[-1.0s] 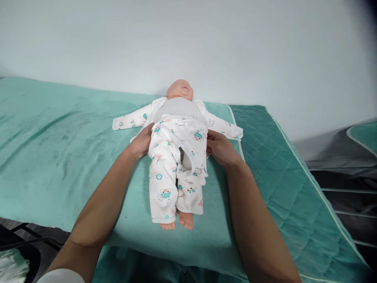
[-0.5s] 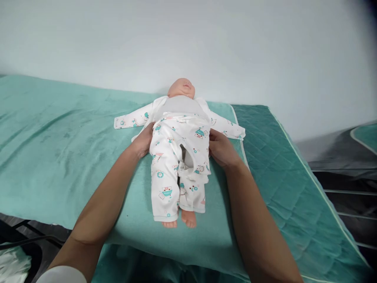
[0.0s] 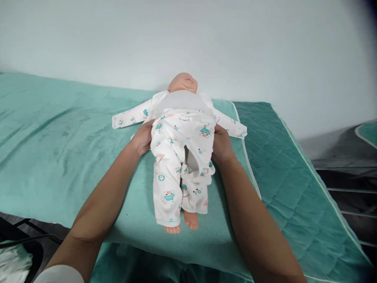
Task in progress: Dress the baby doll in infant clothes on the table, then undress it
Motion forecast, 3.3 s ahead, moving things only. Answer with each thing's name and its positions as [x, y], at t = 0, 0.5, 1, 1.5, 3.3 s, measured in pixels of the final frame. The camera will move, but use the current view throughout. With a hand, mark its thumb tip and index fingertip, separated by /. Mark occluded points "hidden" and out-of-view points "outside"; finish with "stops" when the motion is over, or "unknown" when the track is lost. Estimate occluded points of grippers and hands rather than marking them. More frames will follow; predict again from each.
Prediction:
white printed baby pants: [183, 161] [181, 162] [179, 164] [182, 156] [182, 152]
left hand: [169, 128]/[167, 125] [159, 116]/[162, 114] [171, 122]/[173, 121] [172, 103]/[167, 105] [166, 102]/[172, 96]
right hand: [198, 128]/[197, 127] [207, 123]/[209, 122] [193, 126]/[197, 122] [189, 101]/[196, 109] [197, 111]/[199, 109]

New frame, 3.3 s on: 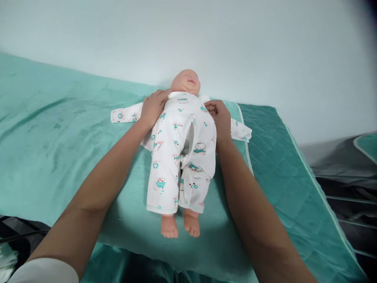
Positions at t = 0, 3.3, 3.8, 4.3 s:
white printed baby pants: [183, 153] [182, 156] [183, 153] [182, 144]
right hand: [202, 110]/[205, 108] [199, 127]/[193, 116] [202, 125]/[200, 120] [204, 122]/[204, 112]

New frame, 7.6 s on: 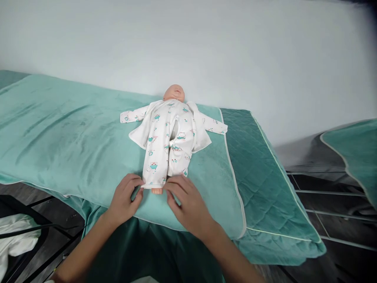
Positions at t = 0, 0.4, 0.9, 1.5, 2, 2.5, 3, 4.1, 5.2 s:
left hand: [141, 187]/[145, 184] [177, 180]/[181, 176] [179, 184]/[185, 185] [167, 177]/[173, 174] [173, 141]/[176, 139] [160, 118]/[164, 119] [157, 155]/[162, 150] [146, 145]/[147, 148] [176, 142]/[171, 144]
right hand: [172, 190]/[165, 190] [184, 178]/[182, 177] [189, 187]/[186, 186] [185, 196]/[186, 198] [194, 177]/[192, 182] [202, 130]/[203, 125] [187, 159]/[182, 157] [191, 155]/[188, 157] [216, 131]/[212, 128]

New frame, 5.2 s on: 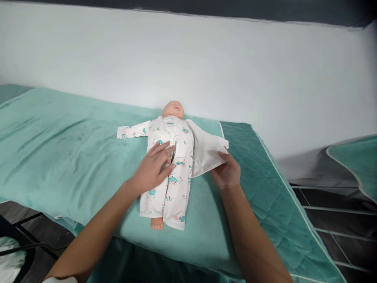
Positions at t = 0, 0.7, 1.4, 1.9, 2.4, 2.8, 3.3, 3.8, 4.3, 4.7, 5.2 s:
left hand: [174, 164]/[169, 166] [170, 116]/[171, 118] [174, 115]/[175, 117] [174, 118]/[175, 119] [173, 120]/[174, 121] [173, 120]/[174, 120] [177, 120]/[174, 120] [174, 121]/[176, 117] [171, 120]/[178, 120] [170, 121]/[176, 120] [171, 130]/[169, 132]
right hand: [217, 151]/[213, 147] [179, 117]/[184, 121] [180, 117]/[178, 118] [176, 120]/[176, 119] [176, 121]/[176, 121] [174, 123]/[176, 121] [174, 127]/[175, 123] [173, 126]/[174, 120] [175, 125]/[175, 122] [175, 127]/[172, 123] [173, 136]/[178, 134]

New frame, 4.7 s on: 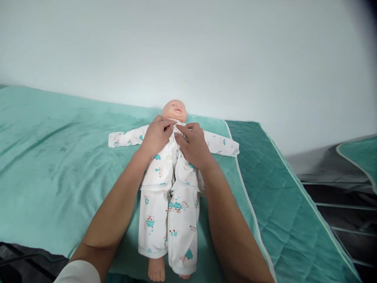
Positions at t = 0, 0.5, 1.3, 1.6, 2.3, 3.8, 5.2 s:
left hand: [171, 127]/[178, 125] [173, 141]/[171, 143] [181, 139]/[180, 142] [181, 140]/[177, 140] [181, 144]/[177, 140] [177, 160]/[173, 161] [178, 162]/[172, 162]
right hand: [177, 134]/[173, 129] [176, 147]/[182, 144] [183, 144]/[181, 143] [181, 146]/[179, 143] [174, 152]/[179, 144] [180, 157]/[186, 167] [177, 160]/[178, 160]

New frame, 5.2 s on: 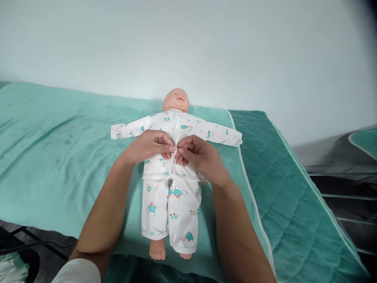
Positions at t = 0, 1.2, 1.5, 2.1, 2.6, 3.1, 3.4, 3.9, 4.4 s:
left hand: [178, 150]/[173, 150] [170, 153]/[174, 146] [173, 153]/[172, 147] [173, 146]/[171, 147] [172, 145]/[169, 147] [124, 139]/[126, 123] [121, 134]/[118, 121] [110, 133]/[109, 120] [159, 185]/[168, 173]
right hand: [177, 148]/[179, 147] [176, 148]/[178, 148] [175, 149]/[177, 148] [183, 139]/[186, 140] [186, 139]/[187, 140] [214, 137]/[217, 129] [229, 141]/[234, 138] [239, 145]/[244, 140] [183, 185]/[183, 172]

